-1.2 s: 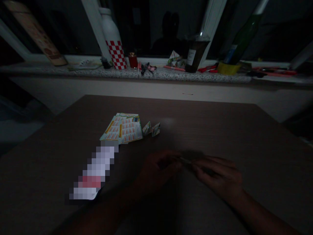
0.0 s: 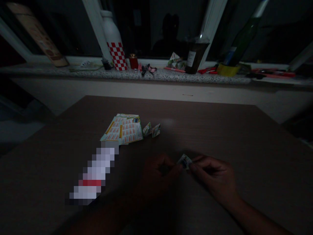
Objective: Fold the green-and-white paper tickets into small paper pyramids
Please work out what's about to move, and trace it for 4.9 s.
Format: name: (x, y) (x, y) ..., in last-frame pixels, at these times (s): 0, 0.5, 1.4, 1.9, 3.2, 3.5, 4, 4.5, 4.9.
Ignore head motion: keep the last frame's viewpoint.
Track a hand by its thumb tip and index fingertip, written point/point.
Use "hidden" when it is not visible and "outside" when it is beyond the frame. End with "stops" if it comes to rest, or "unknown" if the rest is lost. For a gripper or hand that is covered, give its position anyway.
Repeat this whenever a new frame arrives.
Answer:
folded green-and-white paper ticket: (184, 161) (185, 162) (189, 171) (187, 170) (189, 175) (190, 174) (189, 170) (188, 169) (184, 173)
left hand: (180, 166)/(174, 173) (180, 165)/(174, 163) (184, 165)/(183, 172) (183, 165)/(179, 173) (186, 173)/(182, 179) (187, 171)/(182, 177) (186, 168)/(182, 175) (182, 162)/(180, 173) (181, 162)/(177, 170)
right hand: (190, 166)/(193, 172) (191, 165)/(199, 173) (186, 174)/(192, 197) (191, 170)/(190, 198) (193, 177)/(196, 200) (191, 176)/(197, 201) (184, 181)/(197, 201) (184, 185)/(198, 195) (187, 178)/(184, 185)

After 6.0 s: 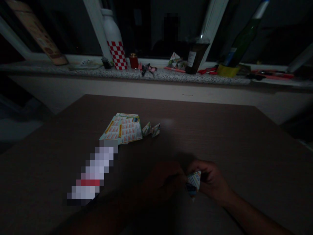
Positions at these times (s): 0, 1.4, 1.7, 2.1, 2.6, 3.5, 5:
folded green-and-white paper ticket: (193, 182) (188, 181) (187, 182) (189, 186) (187, 190) (180, 173) (188, 170)
left hand: (186, 178)/(179, 189) (186, 176)/(178, 185) (178, 177)/(182, 177) (186, 176)/(179, 190) (192, 189)/(185, 201) (178, 168)/(182, 183) (185, 176)/(188, 177)
right hand: (187, 180)/(189, 181) (188, 175)/(187, 173) (186, 176)/(183, 176) (186, 182)/(192, 181) (179, 189)/(187, 181) (182, 180)/(186, 187) (191, 171)/(194, 177)

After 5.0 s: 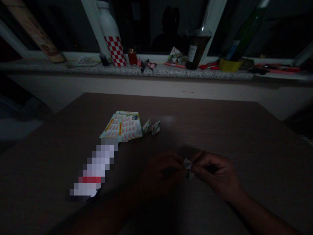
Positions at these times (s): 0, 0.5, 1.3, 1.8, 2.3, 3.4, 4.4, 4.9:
folded green-and-white paper ticket: (188, 167) (187, 166) (187, 163) (186, 171) (187, 170) (186, 179) (186, 178) (186, 186)
left hand: (186, 173)/(188, 174) (186, 167)/(183, 160) (183, 160)/(183, 160) (186, 167)/(190, 168) (183, 167)/(185, 168) (187, 169)/(180, 182) (184, 169)/(179, 184) (186, 171)/(178, 187)
right hand: (192, 168)/(195, 174) (189, 172)/(192, 176) (187, 167)/(189, 175) (190, 170)/(190, 181) (185, 175)/(185, 178) (187, 173)/(192, 189) (189, 174)/(194, 191) (187, 174)/(190, 187)

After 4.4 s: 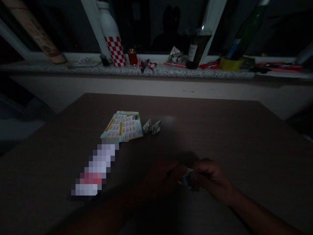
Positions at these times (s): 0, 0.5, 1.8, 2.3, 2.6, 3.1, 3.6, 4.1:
folded green-and-white paper ticket: (187, 178) (187, 186) (184, 177) (184, 175) (184, 175) (185, 170) (182, 166) (181, 166)
left hand: (185, 168)/(180, 184) (187, 171)/(179, 187) (183, 164)/(182, 181) (183, 164)/(180, 178) (182, 163)/(181, 173) (179, 161)/(177, 172) (177, 159)/(176, 170) (179, 158)/(175, 170)
right hand: (190, 174)/(195, 190) (188, 173)/(191, 187) (187, 172)/(192, 191) (186, 172)/(190, 190) (186, 170)/(191, 186) (186, 161)/(186, 173) (183, 164)/(185, 177) (183, 164)/(185, 177)

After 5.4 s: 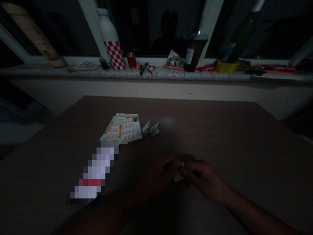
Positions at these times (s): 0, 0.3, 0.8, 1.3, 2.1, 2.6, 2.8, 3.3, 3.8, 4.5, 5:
folded green-and-white paper ticket: (179, 173) (180, 178) (180, 183) (181, 184) (184, 176) (183, 176) (184, 176) (186, 166) (185, 168) (186, 180) (186, 180)
left hand: (180, 162)/(176, 176) (183, 165)/(179, 178) (185, 168)/(183, 188) (185, 168)/(184, 188) (185, 169)/(178, 184) (185, 168)/(179, 184) (184, 167)/(179, 181) (184, 165)/(180, 174) (182, 164)/(180, 175) (181, 170)/(181, 175) (182, 169)/(180, 175)
right hand: (180, 171)/(184, 184) (181, 172)/(189, 190) (181, 176)/(187, 193) (181, 179)/(182, 192) (185, 173)/(187, 188) (184, 173)/(184, 186) (185, 172)/(186, 186) (189, 167)/(191, 184) (186, 170)/(189, 183) (184, 168)/(186, 175) (185, 167)/(188, 174)

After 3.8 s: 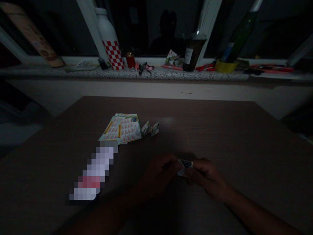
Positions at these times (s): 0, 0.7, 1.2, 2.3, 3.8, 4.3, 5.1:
folded green-and-white paper ticket: (185, 167) (185, 180) (185, 179) (187, 174) (198, 169) (204, 169) (201, 181)
left hand: (182, 164)/(179, 175) (181, 170)/(180, 174) (181, 169)/(180, 174) (183, 169)/(185, 167) (183, 175)/(187, 167) (192, 201)/(202, 186) (195, 207)/(204, 179)
right hand: (186, 170)/(189, 183) (183, 167)/(185, 175) (185, 167)/(187, 174) (188, 163)/(190, 170) (197, 151)/(199, 158) (202, 146)/(204, 154) (196, 153)/(198, 160)

